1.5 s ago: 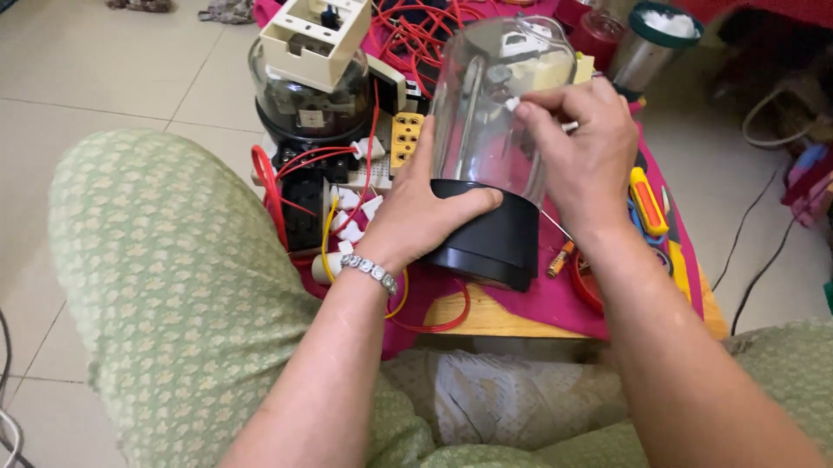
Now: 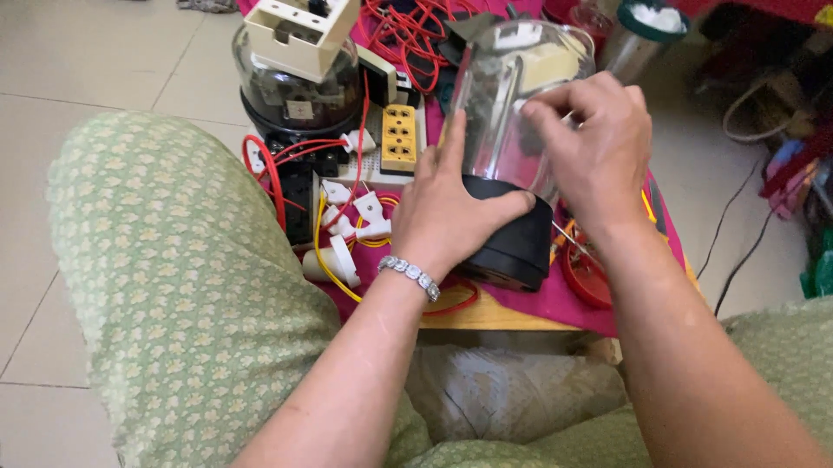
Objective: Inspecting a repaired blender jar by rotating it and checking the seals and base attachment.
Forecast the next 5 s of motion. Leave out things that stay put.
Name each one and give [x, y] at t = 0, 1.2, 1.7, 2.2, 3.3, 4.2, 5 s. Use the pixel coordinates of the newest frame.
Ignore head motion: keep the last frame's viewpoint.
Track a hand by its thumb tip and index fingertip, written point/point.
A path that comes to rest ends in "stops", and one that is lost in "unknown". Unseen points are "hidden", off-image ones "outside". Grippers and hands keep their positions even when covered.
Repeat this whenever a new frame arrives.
clear blender jar with black base: [514, 153] [513, 152] [511, 152] [513, 152] [511, 149] [495, 147] [493, 143]
small white cotton wad: [519, 107] [561, 54] [547, 37] [546, 41] [517, 70] [534, 19] [505, 9]
left hand: [527, 205]/[451, 113] [525, 203]/[450, 113] [524, 202]/[448, 115] [526, 204]/[449, 115] [528, 201]/[448, 115] [513, 185]/[430, 101] [533, 138]/[461, 32]
right hand: [534, 108]/[538, 108] [569, 57]/[577, 59] [557, 39]/[565, 47] [557, 45]/[565, 49] [529, 72]/[538, 79] [544, 27]/[551, 19] [512, 16]/[518, 6]

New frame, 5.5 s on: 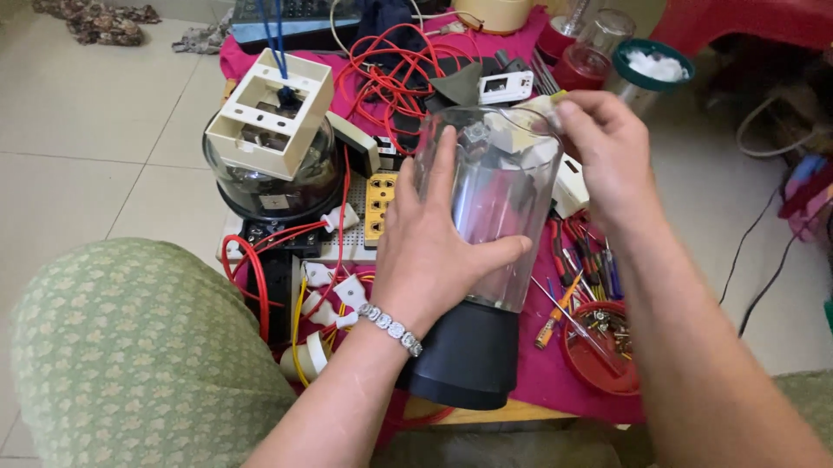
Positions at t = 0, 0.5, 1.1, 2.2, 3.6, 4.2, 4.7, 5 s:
clear blender jar with black base: [479, 255] [478, 253] [480, 253] [483, 260] [486, 270] [485, 268] [472, 264] [449, 253]
small white cotton wad: [553, 112] [522, 112] [515, 106] [534, 110] [509, 170] [494, 127] [523, 145] [494, 127]
left hand: [521, 251]/[444, 128] [522, 246]/[440, 128] [520, 246]/[439, 128] [525, 256]/[455, 132] [535, 267]/[467, 140] [533, 270]/[462, 141] [511, 261]/[431, 136] [462, 239]/[385, 150]
right hand: [567, 112]/[559, 102] [530, 92]/[516, 106] [520, 90]/[507, 103] [541, 97]/[531, 117] [515, 154]/[524, 152] [504, 119]/[512, 128] [528, 151]/[533, 140] [503, 138]/[503, 125]

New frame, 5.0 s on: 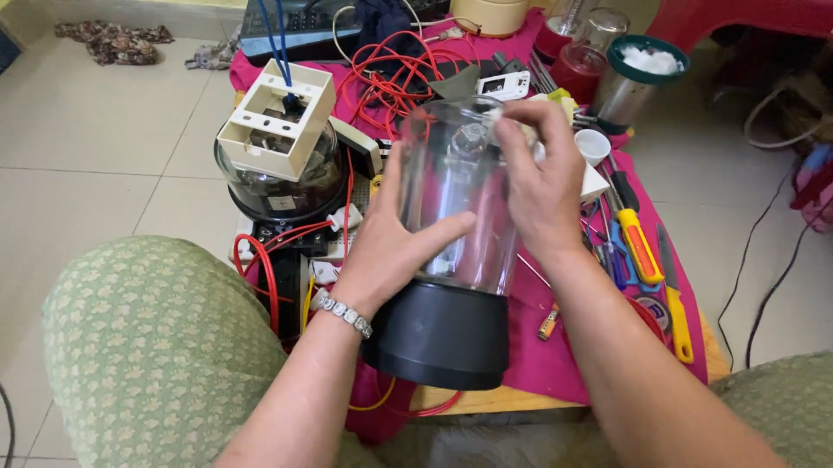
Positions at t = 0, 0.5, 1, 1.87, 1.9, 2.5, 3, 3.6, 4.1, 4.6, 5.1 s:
clear blender jar with black base: [456, 241] [448, 225] [454, 227] [444, 223] [445, 222] [444, 224] [449, 221] [452, 224] [450, 224] [443, 222] [442, 221]
small white cotton wad: [496, 118] [456, 100] [487, 185] [477, 108] [477, 112] [478, 149] [485, 268] [510, 272] [500, 160] [487, 119] [482, 91]
left hand: [467, 225]/[394, 145] [441, 210]/[381, 148] [464, 196]/[389, 141] [442, 185]/[373, 149] [442, 185]/[373, 149] [443, 185]/[372, 150] [451, 185]/[375, 148] [451, 188]/[374, 149] [447, 189]/[377, 153] [435, 185]/[367, 150] [419, 198]/[369, 157]
right hand: [504, 128]/[504, 117] [465, 116]/[466, 99] [494, 194]/[496, 188] [481, 122]/[483, 113] [481, 123]/[484, 114] [486, 158]/[489, 149] [493, 274]/[488, 265] [511, 279]/[507, 270] [507, 170]/[505, 163] [492, 128]/[493, 121] [491, 94]/[487, 97]

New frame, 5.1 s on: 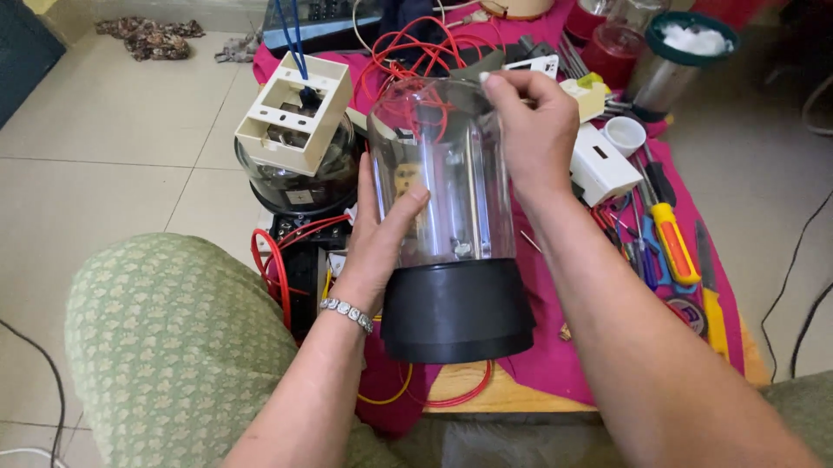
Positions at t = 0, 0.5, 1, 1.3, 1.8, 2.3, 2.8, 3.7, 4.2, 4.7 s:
small white cotton wad: [484, 78] [487, 83] [491, 84] [452, 70] [433, 72] [498, 95] [489, 97] [492, 110] [496, 112] [513, 130]
left hand: [419, 197]/[370, 155] [419, 199]/[366, 157] [418, 200]/[365, 156] [422, 199]/[365, 155] [431, 184]/[360, 148] [435, 187]/[361, 147] [428, 182]/[355, 149] [423, 183]/[351, 149] [429, 183]/[355, 149] [446, 191]/[372, 145]
right hand: [494, 81]/[491, 85] [496, 89]/[493, 99] [501, 92]/[496, 100] [458, 74]/[465, 78] [439, 80]/[437, 73] [501, 102]/[503, 95] [496, 114]/[493, 97] [496, 118]/[500, 109] [500, 118]/[501, 115] [518, 135]/[516, 131]

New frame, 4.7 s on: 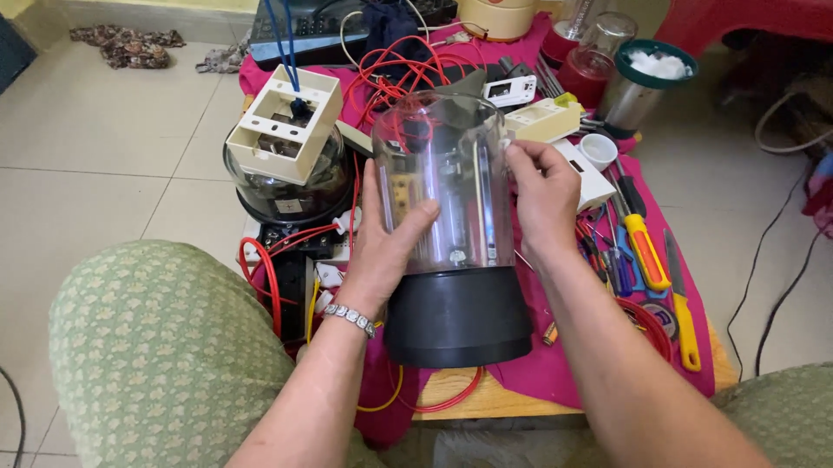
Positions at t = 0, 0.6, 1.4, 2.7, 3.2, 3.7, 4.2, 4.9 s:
clear blender jar with black base: [448, 227] [447, 227] [446, 228] [444, 226] [447, 226] [446, 226] [443, 225] [462, 239]
small white cotton wad: [505, 144] [498, 222] [486, 189] [489, 269] [497, 259] [501, 259] [504, 258] [535, 243]
left hand: [445, 199]/[371, 155] [436, 194]/[369, 160] [443, 196]/[368, 160] [445, 198]/[365, 161] [447, 199]/[368, 163] [430, 209]/[369, 168] [445, 197]/[365, 160] [439, 208]/[386, 174]
right hand: [509, 150]/[508, 146] [505, 233]/[505, 225] [487, 193]/[493, 191] [494, 278]/[492, 273] [503, 268]/[499, 259] [455, 278]/[460, 267] [504, 269]/[502, 261] [541, 252]/[530, 242]

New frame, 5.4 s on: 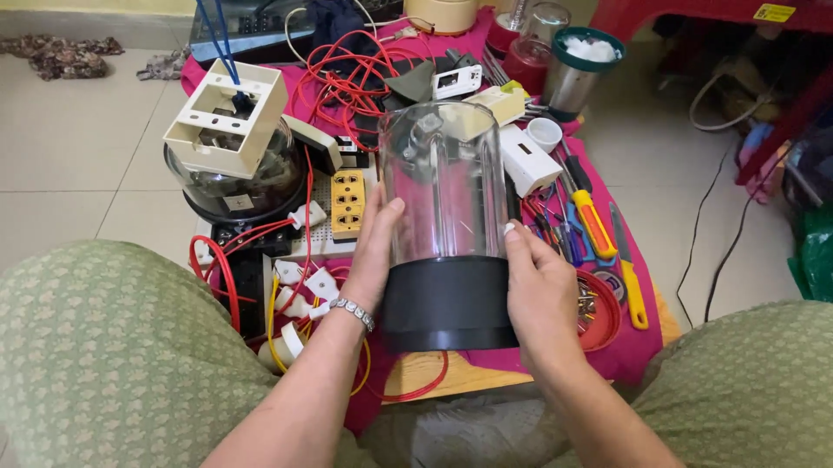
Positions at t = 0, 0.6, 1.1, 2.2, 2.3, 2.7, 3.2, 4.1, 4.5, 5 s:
clear blender jar with black base: [445, 226] [440, 226] [431, 225] [429, 223] [432, 226] [430, 226] [426, 227] [427, 233] [434, 231] [437, 227]
small white cotton wad: [509, 227] [500, 226] [477, 218] [459, 196] [453, 168] [456, 187] [451, 166] [460, 198] [484, 190] [469, 186]
left hand: [406, 192]/[381, 179] [425, 199]/[380, 173] [421, 196]/[372, 183] [437, 193]/[373, 169] [436, 196]/[374, 172] [434, 198]/[369, 173] [431, 198]/[366, 172] [430, 201]/[364, 176] [433, 202]/[451, 177] [438, 189]/[456, 174]
right hand: [509, 236]/[509, 225] [501, 235]/[498, 222] [479, 231]/[480, 218] [464, 204]/[465, 197] [460, 177]/[463, 171] [461, 194]/[463, 187] [457, 172]/[456, 162] [464, 203]/[466, 195] [493, 188]/[490, 188] [474, 186]/[472, 173]

